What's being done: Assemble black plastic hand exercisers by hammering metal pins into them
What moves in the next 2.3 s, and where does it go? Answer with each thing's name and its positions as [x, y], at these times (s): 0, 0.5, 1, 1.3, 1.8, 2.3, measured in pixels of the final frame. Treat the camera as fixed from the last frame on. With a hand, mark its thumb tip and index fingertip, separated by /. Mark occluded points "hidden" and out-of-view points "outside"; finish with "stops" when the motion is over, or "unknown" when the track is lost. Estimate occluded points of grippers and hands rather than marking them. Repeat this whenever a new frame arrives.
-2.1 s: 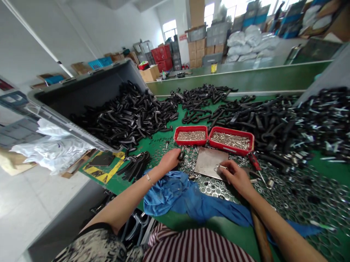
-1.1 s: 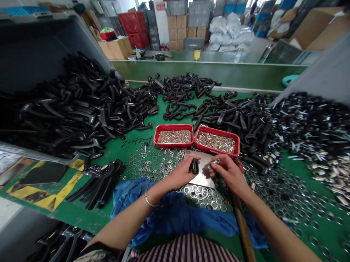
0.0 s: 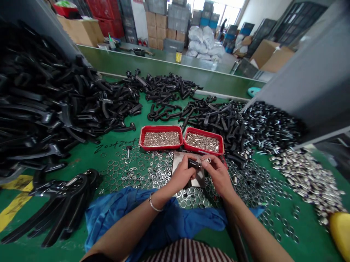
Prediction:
black plastic exerciser handle with adjusting screw: [192, 169] [195, 184] [199, 165] [198, 166] [196, 160] [199, 163]
silver metal spring: [206, 162] [205, 163] [197, 144] [191, 153] [190, 153] [192, 155]
right hand: [204, 163]/[203, 160] [212, 165]/[210, 164] [237, 171]/[235, 172] [238, 170]/[235, 167] [202, 156]/[199, 155] [203, 165]/[202, 160]

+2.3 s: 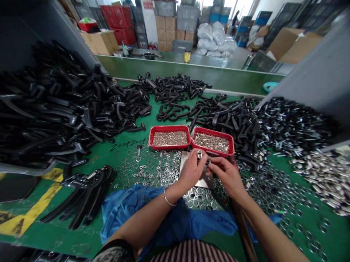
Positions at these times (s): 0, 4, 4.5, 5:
black plastic exerciser handle with adjusting screw: [206, 164] [194, 175] [197, 186] [199, 184]
silver metal spring: [200, 155] [189, 164] [192, 171] [194, 169]
left hand: [206, 155]/[207, 156] [197, 166]/[197, 165] [197, 171]/[198, 173] unknown
right hand: [211, 165]/[209, 160] [202, 179]/[200, 181] [202, 181]/[197, 188] unknown

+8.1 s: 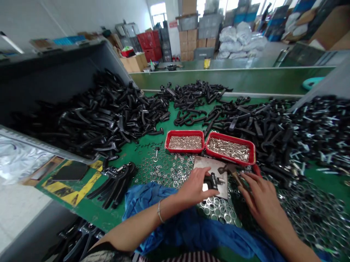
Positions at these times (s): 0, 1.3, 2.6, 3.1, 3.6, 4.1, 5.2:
black plastic exerciser handle with adjusting screw: [211, 180] [204, 187] [219, 200] [218, 200] [213, 227] [204, 185] [204, 185]
black plastic hooked exerciser handle: [156, 133] [160, 128] [203, 189] [209, 175] [212, 197] [197, 175] [197, 175]
silver metal spring: [220, 181] [218, 184] [222, 173] [223, 174] [227, 202] [212, 173] [212, 173]
wooden-handled claw hammer: [241, 183] [264, 228] stops
left hand: [218, 194]/[212, 168] [163, 136]/[168, 132] [211, 169]/[213, 175] [212, 178]/[211, 176] [220, 219]/[215, 188] [211, 153]/[207, 152] [206, 159]/[207, 155]
right hand: [237, 188]/[235, 176] [217, 183]/[215, 180] [222, 176]/[221, 179] [221, 181]/[220, 186] [214, 197]/[210, 198] [230, 149]/[231, 150] [219, 168]/[219, 170]

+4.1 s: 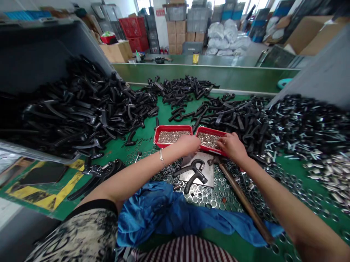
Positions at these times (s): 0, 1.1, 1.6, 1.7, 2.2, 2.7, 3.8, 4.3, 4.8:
black plastic exerciser handle with adjusting screw: [194, 178] [194, 178] [193, 179] [193, 178] [199, 177] [198, 175] [202, 175] stops
black plastic hooked exerciser handle: [188, 169] [188, 169] [194, 163] [193, 162] [193, 163] [193, 165] [192, 168] stops
silver metal spring: [202, 167] [202, 167] hidden hidden hidden [201, 165] [195, 160] stops
wooden-handled claw hammer: [235, 188] [235, 188] [235, 188] [235, 188] [229, 173] [223, 170] [231, 205] stops
red-handled screwdriver: [240, 164] [240, 164] [240, 164] [240, 164] [240, 164] [240, 164] [243, 160] [211, 153] [209, 154]
left hand: [200, 148]/[196, 147] [196, 154]/[196, 150] [195, 166]/[193, 168] [196, 166]/[193, 168] [201, 180]/[199, 169] [198, 179]/[192, 159] [195, 173]/[194, 163] [196, 174]/[192, 163] [196, 174]/[191, 163]
right hand: [217, 143]/[218, 145] [207, 161]/[207, 163] [204, 159]/[203, 162] [203, 160]/[202, 162] [227, 177]/[230, 175] [217, 173]/[215, 169] [239, 162]/[247, 164] [203, 155]/[205, 155] [201, 157]/[203, 156]

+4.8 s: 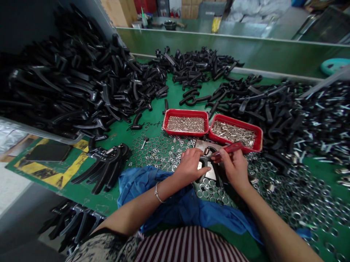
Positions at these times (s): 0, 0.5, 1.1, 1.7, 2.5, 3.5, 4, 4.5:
black plastic hooked exerciser handle: [204, 161] [204, 161] [204, 166] [204, 166] [205, 168] [203, 165] stops
wooden-handled claw hammer: [252, 215] [252, 215] [252, 215] [252, 215] [252, 215] [256, 216] [260, 192] [233, 170]
red-handled screwdriver: [230, 148] [235, 141] [262, 165] stops
left hand: [210, 168]/[205, 156] [210, 168]/[205, 155] [179, 121]/[179, 122] [192, 133]/[192, 133] [209, 161]/[208, 160] [189, 129]/[189, 131] [179, 124]/[180, 123] unknown
right hand: [221, 151]/[222, 150] [228, 140]/[221, 142] [250, 150]/[249, 146] [194, 125]/[194, 126] [220, 157]/[221, 159] [227, 167]/[225, 163] [253, 195]/[255, 191] [233, 171]/[235, 178]

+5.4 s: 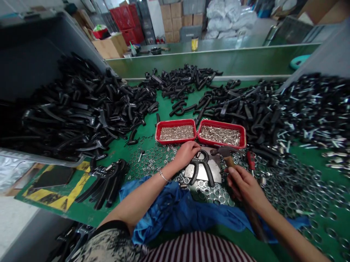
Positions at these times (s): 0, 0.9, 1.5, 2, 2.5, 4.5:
black plastic exerciser handle with adjusting screw: [208, 172] [207, 172] [207, 174] [163, 179] [91, 191] hidden
black plastic hooked exerciser handle: [196, 167] [198, 164] [196, 164] [154, 170] [87, 189] hidden
wooden-handled claw hammer: [235, 177] [234, 154] [220, 157] hidden hidden hidden
stack of assembled black hand exercisers: [107, 180] [107, 180] [107, 180] [107, 180] [107, 180] outside
left hand: [200, 148]/[201, 149] [201, 163]/[201, 158] [202, 170]/[194, 165] [152, 174]/[151, 171] [94, 180]/[88, 190] outside
right hand: [229, 170]/[229, 176] [227, 158]/[225, 159] [217, 160]/[221, 167] unknown

